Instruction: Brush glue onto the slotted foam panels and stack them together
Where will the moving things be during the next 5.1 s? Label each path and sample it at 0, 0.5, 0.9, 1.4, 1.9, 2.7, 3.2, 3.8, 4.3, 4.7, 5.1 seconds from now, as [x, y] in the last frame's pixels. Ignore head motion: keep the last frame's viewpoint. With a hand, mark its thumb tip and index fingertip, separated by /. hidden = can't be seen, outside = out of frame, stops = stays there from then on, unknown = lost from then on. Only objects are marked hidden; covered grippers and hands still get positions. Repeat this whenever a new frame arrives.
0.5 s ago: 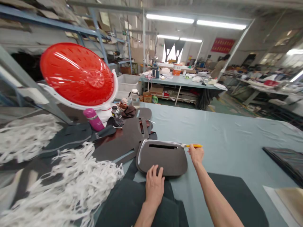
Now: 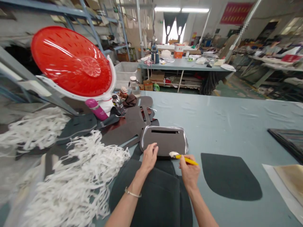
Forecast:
yellow-handled glue brush: [184, 159] [200, 161] [159, 135] [156, 130] [194, 140] [189, 142] [230, 162] [291, 192] [274, 175] [272, 174] [270, 173]
slotted brown foam panel: [164, 141] [164, 141] [164, 141] [164, 141] [163, 140] [160, 135] [211, 182] [245, 193] [235, 181] [236, 179] [235, 179]
left hand: [156, 148]/[157, 144] [149, 142]/[150, 140] [160, 150]/[160, 143] [160, 149]/[160, 143] [167, 144]/[169, 143] [166, 131]/[166, 129] [208, 171]/[212, 161] [228, 186]/[221, 186] [216, 174]/[210, 176] [215, 174]/[211, 170] [211, 173]/[208, 169]
right hand: [181, 157]/[180, 158] [195, 158]/[196, 159] [160, 135]/[159, 135] [157, 129]/[156, 129] [192, 138]/[190, 137] [183, 142]/[183, 145] unknown

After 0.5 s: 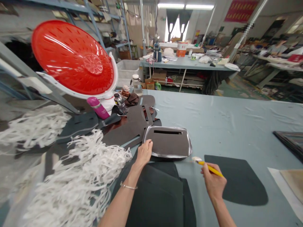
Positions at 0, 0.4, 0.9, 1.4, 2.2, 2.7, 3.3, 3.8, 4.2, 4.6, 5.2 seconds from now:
yellow-handled glue brush: [206, 166] [163, 137] [160, 131] [200, 143] [194, 145] [238, 168] outside [284, 182] [282, 181] [279, 180] [282, 180]
slotted brown foam panel: [168, 142] [168, 142] [168, 142] [167, 142] [165, 138] [224, 193] [254, 201] [242, 187] [243, 185] stops
left hand: [153, 143]/[153, 141] [164, 152]/[164, 145] [164, 152]/[164, 145] [171, 146]/[173, 145] [173, 134]/[172, 131] [225, 184]/[228, 172] [237, 194]/[229, 193] [222, 179]/[216, 181] [221, 179]/[217, 175] [217, 177]/[213, 174] [218, 178]/[214, 175]
right hand: [202, 163]/[202, 164] [164, 136]/[163, 136] [161, 130]/[159, 130] [198, 141]/[195, 139] [188, 144]/[188, 148] unknown

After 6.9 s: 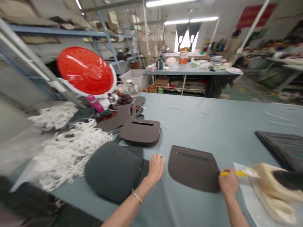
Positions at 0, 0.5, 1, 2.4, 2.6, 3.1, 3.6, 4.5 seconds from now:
yellow-handled glue brush: [238, 173] [161, 170] [173, 173] [187, 152] [147, 132] [125, 113] [157, 119] [136, 140]
slotted brown foam panel: [194, 168] [188, 152] stops
dark green fabric piece: [115, 170] [109, 175] [138, 184] [175, 166] stops
left hand: [162, 160]/[161, 158] [135, 175]/[134, 177] [128, 169]/[124, 166] [148, 148]/[147, 143] [135, 141]/[135, 135] [128, 138]/[129, 133] [128, 137]/[130, 133] [120, 129]/[125, 128]
right hand: [222, 170]/[224, 171] [151, 177]/[157, 176] [164, 178]/[167, 178] [186, 152]/[187, 150] [144, 133]/[148, 132] [123, 113]/[126, 114] [155, 118]/[157, 121] [135, 138]/[138, 141]

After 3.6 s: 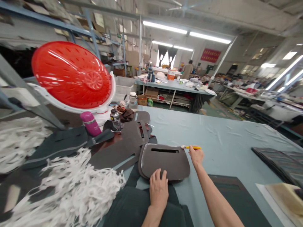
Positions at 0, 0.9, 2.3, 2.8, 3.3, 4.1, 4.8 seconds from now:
yellow-handled glue brush: [191, 148] [188, 186] [197, 156] [190, 164] [229, 188] outside [282, 218]
slotted brown foam panel: [165, 161] [165, 161] [165, 161] [161, 160] [192, 211] outside [245, 226]
left hand: [166, 179]/[166, 171] [149, 166]/[153, 163] [157, 171]/[159, 164] [182, 156]/[179, 155] [193, 203]/[194, 193] [231, 223]/[221, 218] [227, 222]/[219, 215]
right hand: [191, 147]/[190, 149] [188, 183]/[187, 185] [196, 156]/[195, 154] [188, 164]/[185, 160] unknown

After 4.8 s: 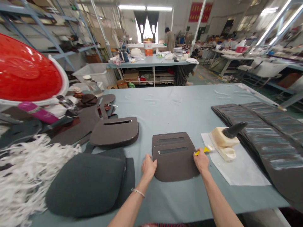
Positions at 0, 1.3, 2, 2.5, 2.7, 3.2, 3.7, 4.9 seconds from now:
yellow-handled glue brush: [203, 151] [203, 150] [198, 140] [190, 126] [188, 117] [191, 118] [178, 139] [183, 143]
slotted brown foam panel: [170, 139] [170, 139] [171, 139] [166, 127] [166, 118] stops
slotted brown foam panel: [175, 162] [175, 162] [176, 162] [169, 144] [168, 134] [167, 127] stops
dark green fabric piece: [86, 183] [86, 183] [86, 183] hidden hidden hidden [89, 177] [158, 158]
left hand: [155, 161]/[151, 158] [153, 160]/[150, 158] [156, 151]/[152, 148] unknown
right hand: [196, 153]/[198, 152] [196, 153]/[198, 151] [191, 145]/[193, 142] [183, 130]/[184, 129] [181, 121]/[181, 120] [184, 122]/[184, 120] [168, 145]/[171, 146] [178, 149]/[176, 148]

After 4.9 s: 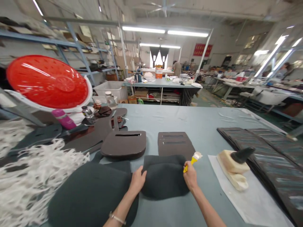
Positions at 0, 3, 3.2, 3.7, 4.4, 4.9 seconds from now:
yellow-handled glue brush: [191, 163] [167, 155] [121, 140] [108, 126] [142, 146] [114, 150]
dark green fabric piece: [164, 177] [178, 158] stops
left hand: [145, 171]/[145, 168] [119, 158]/[121, 157] [111, 156]/[112, 149] [108, 156]/[111, 149] [109, 154]/[112, 148] [101, 141]/[105, 141]
right hand: [186, 168]/[184, 167] [165, 154]/[168, 155] [118, 139]/[122, 140] [106, 126]/[108, 127] [143, 144]/[142, 147] [113, 149]/[115, 152]

